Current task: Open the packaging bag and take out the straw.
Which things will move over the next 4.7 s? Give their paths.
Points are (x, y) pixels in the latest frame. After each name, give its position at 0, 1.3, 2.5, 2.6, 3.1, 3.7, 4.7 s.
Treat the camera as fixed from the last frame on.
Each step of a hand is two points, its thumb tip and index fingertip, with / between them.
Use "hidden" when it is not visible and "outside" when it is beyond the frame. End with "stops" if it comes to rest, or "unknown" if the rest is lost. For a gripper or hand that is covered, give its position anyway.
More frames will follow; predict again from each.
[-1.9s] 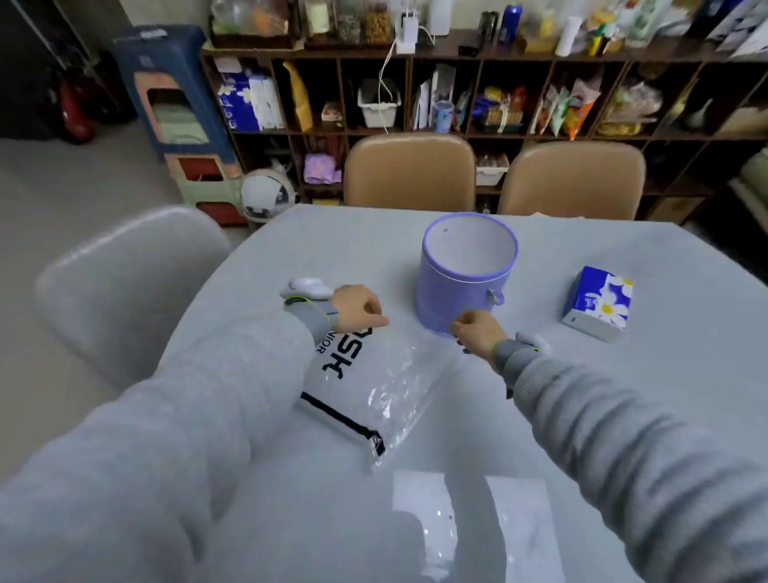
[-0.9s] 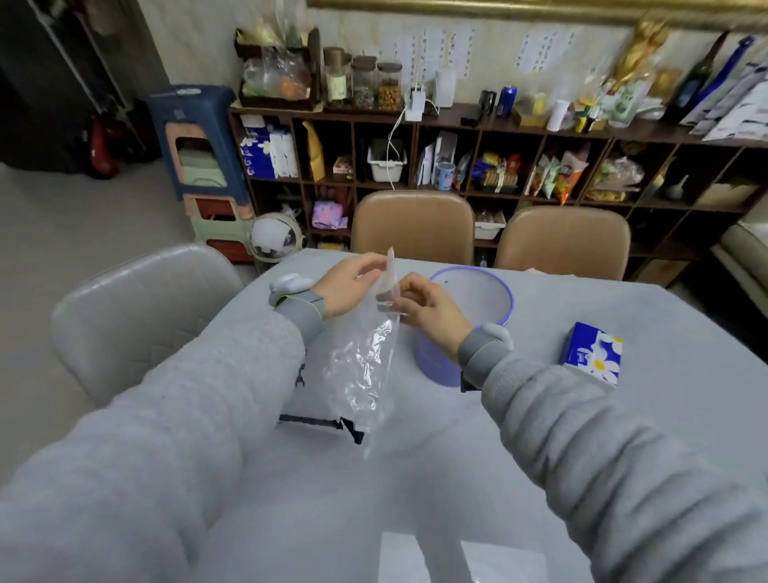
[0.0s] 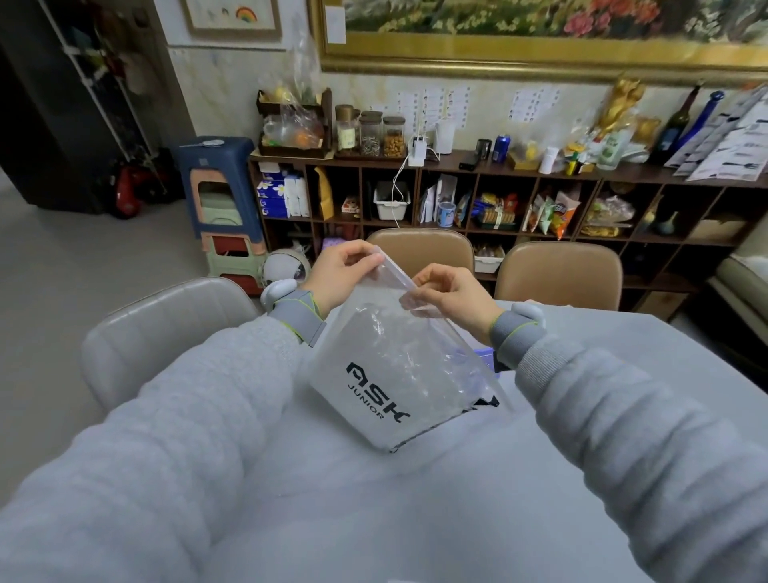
clear zip bag with black lettering: (402, 358) (331, 355) (350, 362) (350, 360) (364, 361) (341, 425) (361, 445)
pile of clear wrapped straws: (390, 379) (327, 371) (352, 381) (350, 382) (359, 381) (337, 434) (360, 446)
left hand: (380, 256)/(383, 262) (297, 293)/(300, 282) (325, 298)/(324, 299) (318, 291)/(318, 293) (350, 286)/(349, 285) (303, 392)/(277, 378) (308, 451)/(317, 457)
right hand: (413, 292)/(411, 293) (319, 293)/(327, 288) (364, 292)/(368, 289) (384, 287)/(388, 286) (412, 337)/(429, 318) (383, 431)/(403, 421) (421, 451)/(421, 465)

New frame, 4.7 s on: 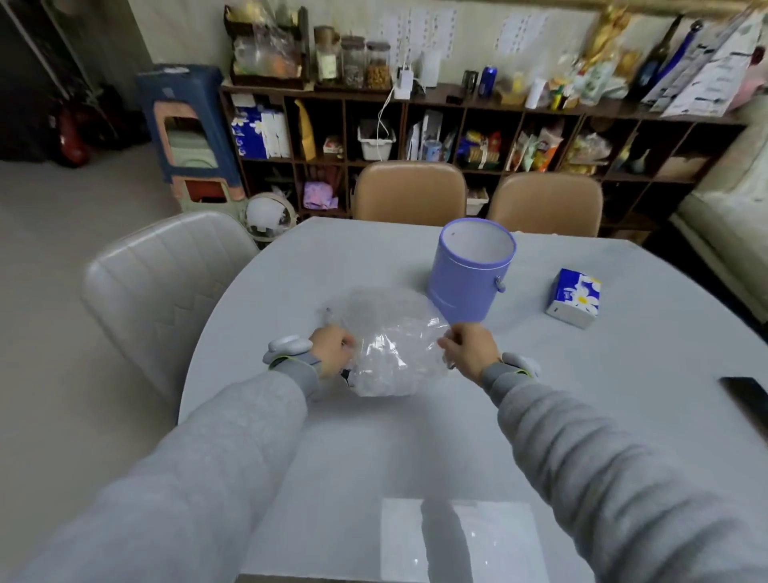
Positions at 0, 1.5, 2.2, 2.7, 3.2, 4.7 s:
clear zip bag with black lettering: (390, 343) (413, 236) (390, 223) (357, 210) (371, 194) (373, 150)
pile of clear wrapped straws: (390, 343) (399, 311) (397, 306) (389, 311) (388, 311) (373, 326)
left hand: (344, 349)/(350, 356) (374, 93)/(367, 104) (363, 129)/(347, 124) (321, 168)/(324, 174) (325, 217)/(327, 220) (319, 186)/(317, 182)
right hand: (445, 342)/(447, 352) (510, 41)/(518, 86) (448, 107)/(453, 124) (375, 201)/(380, 197) (392, 166)/(399, 192) (396, 143)/(389, 149)

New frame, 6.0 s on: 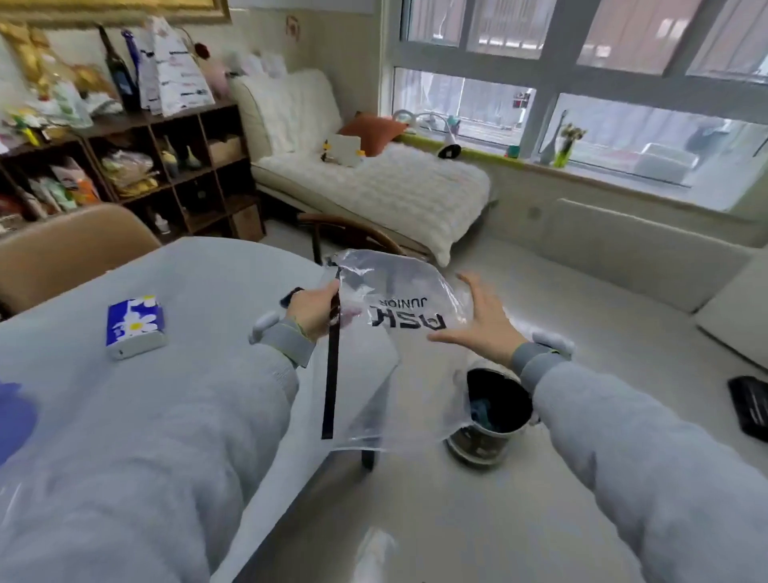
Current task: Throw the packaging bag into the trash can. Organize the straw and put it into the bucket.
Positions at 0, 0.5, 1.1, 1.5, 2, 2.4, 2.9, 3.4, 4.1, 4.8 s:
clear zip bag with black lettering: (394, 349) (498, 362) (476, 384) (485, 401) (484, 397) (483, 396) (483, 396) hidden hidden hidden
left hand: (342, 282)/(346, 298) (487, 360)/(488, 305) (455, 372)/(452, 386) (474, 390)/(480, 395) (444, 408)/(436, 415) (453, 408)/(443, 412) (432, 309)/(423, 315) (41, 579)/outside outside outside
right hand: (425, 333)/(454, 276) (509, 365)/(513, 358) (476, 395)/(486, 387) (496, 419)/(497, 414) (499, 418)/(499, 404) (490, 406)/(490, 411) (461, 328)/(460, 333) (198, 420)/(194, 418) outside outside

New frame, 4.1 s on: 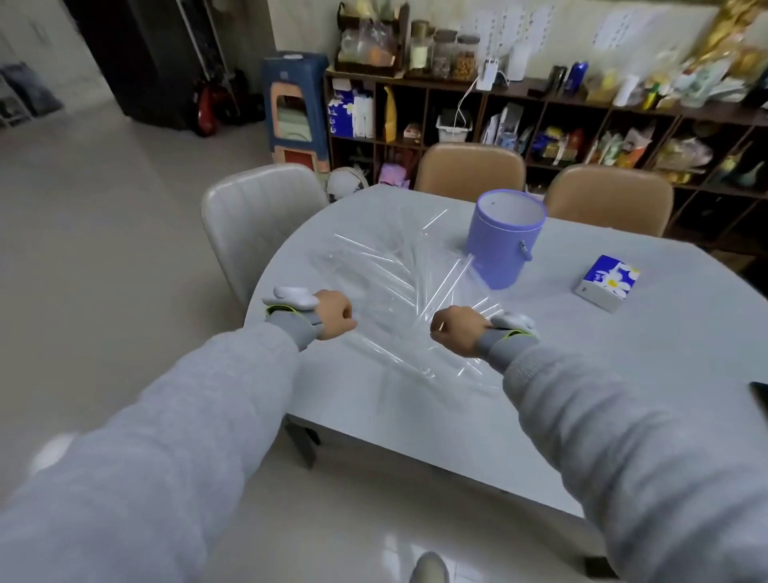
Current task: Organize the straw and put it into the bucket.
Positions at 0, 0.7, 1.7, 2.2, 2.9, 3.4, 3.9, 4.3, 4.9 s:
bunch of clear wrapped straws: hidden (427, 302) (413, 285) (412, 268) (444, 303) (360, 246) (352, 269) (399, 216) (569, 138)
bunch of clear wrapped straws: hidden (374, 346) (358, 285) (343, 248) (404, 331) (297, 247) (307, 281) (331, 213) (505, 117)
left hand: (351, 321)/(342, 326) (379, 326)/(375, 340) (374, 261)/(369, 271) (355, 253)/(350, 266) (406, 339)/(404, 343) (317, 249)/(314, 253) (327, 287)/(325, 286) (354, 221)/(350, 228) (521, 122)/(529, 123)
right hand: (436, 331)/(434, 332) (397, 332)/(417, 301) (399, 281)/(409, 278) (396, 262)/(405, 256) (429, 298)/(438, 293) (339, 248)/(351, 249) (335, 277)/(341, 279) (382, 219)/(384, 222) (555, 130)/(557, 135)

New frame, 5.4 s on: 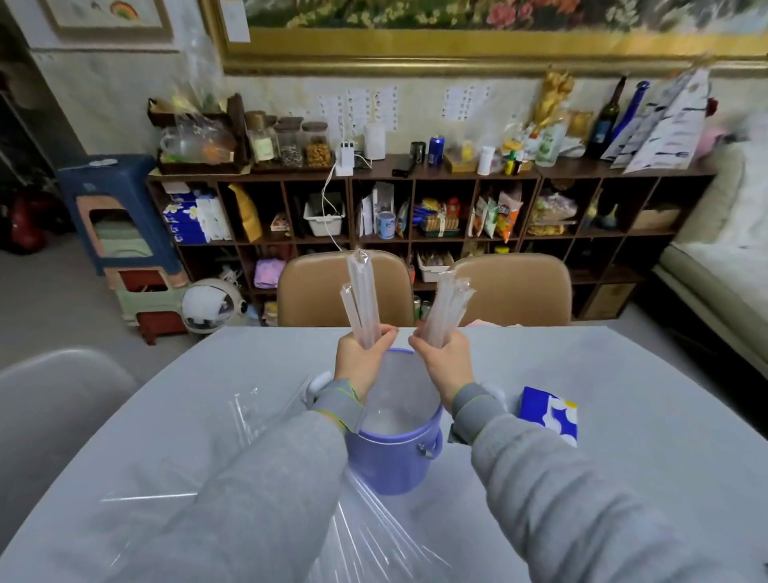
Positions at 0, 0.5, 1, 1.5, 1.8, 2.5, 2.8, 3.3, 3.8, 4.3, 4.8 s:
bunch of clear wrapped straws: (432, 343) (428, 362) (415, 378) (422, 376) (421, 377) (417, 370) stops
bunch of clear wrapped straws: (370, 331) (376, 366) (384, 374) (405, 379) (401, 379) (397, 377) (397, 377) (397, 377) (397, 377) (397, 377) hidden
bunch of clear wrapped straws: hidden hidden hidden hidden hidden hidden hidden (265, 519) (267, 515) (228, 486) (225, 388)
bunch of clear wrapped straws: hidden hidden hidden hidden hidden hidden hidden (349, 543) (351, 531) (344, 486) (370, 446)
left hand: (392, 334)/(396, 333) (398, 363)/(395, 354) (399, 384)/(384, 373) (411, 375)/(406, 365) (401, 368)/(387, 358) (274, 504)/(274, 495) (247, 551)/(241, 528) (288, 529)/(260, 525) (296, 531)/(290, 536) (266, 488)/(260, 507) (248, 442)/(264, 424)
right hand: (412, 339)/(414, 334) (407, 367)/(414, 358) (411, 370)/(422, 343) (425, 375)/(429, 354) (422, 370)/(437, 345) (397, 482)/(391, 498) (332, 546)/(355, 519) (326, 553)/(361, 513) (328, 533)/(345, 511) (329, 504)/(325, 478) (338, 444)/(343, 442)

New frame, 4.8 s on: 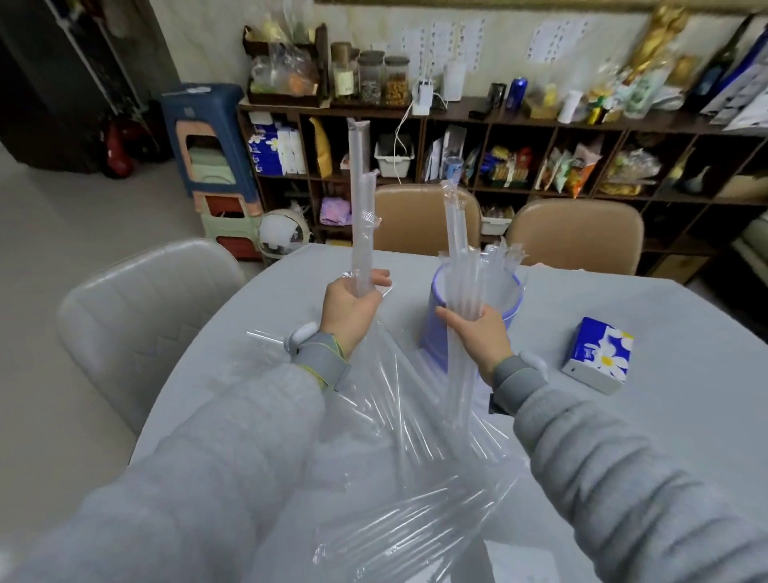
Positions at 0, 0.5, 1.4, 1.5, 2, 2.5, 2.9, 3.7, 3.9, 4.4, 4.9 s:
bunch of clear wrapped straws: (362, 252) (538, 277) (576, 363) (572, 364) (536, 306) (454, 223) (454, 235) (467, 277) (471, 279) stops
bunch of clear wrapped straws: (463, 313) (624, 332) (652, 382) (649, 383) (623, 321) (540, 227) (519, 248) (488, 283) (493, 281) (499, 277) (500, 283)
left hand: (375, 296)/(391, 281) (564, 308)/(557, 314) (600, 367)/(597, 363) (594, 368)/(592, 366) (564, 304)/(563, 309) (471, 194)/(474, 196) (474, 223)/(476, 227) (464, 280)/(456, 275) (459, 306)/(452, 281) (490, 288)/(468, 270) (479, 285)/(458, 265)
right hand: (438, 309)/(441, 309) (585, 331)/(593, 334) (621, 378)/(634, 368) (618, 377)/(631, 367) (603, 308)/(600, 313) (538, 195)/(541, 197) (499, 235)/(511, 232) (493, 280)/(498, 265) (496, 288)/(497, 267) (497, 296)/(498, 269) (514, 295)/(518, 274)

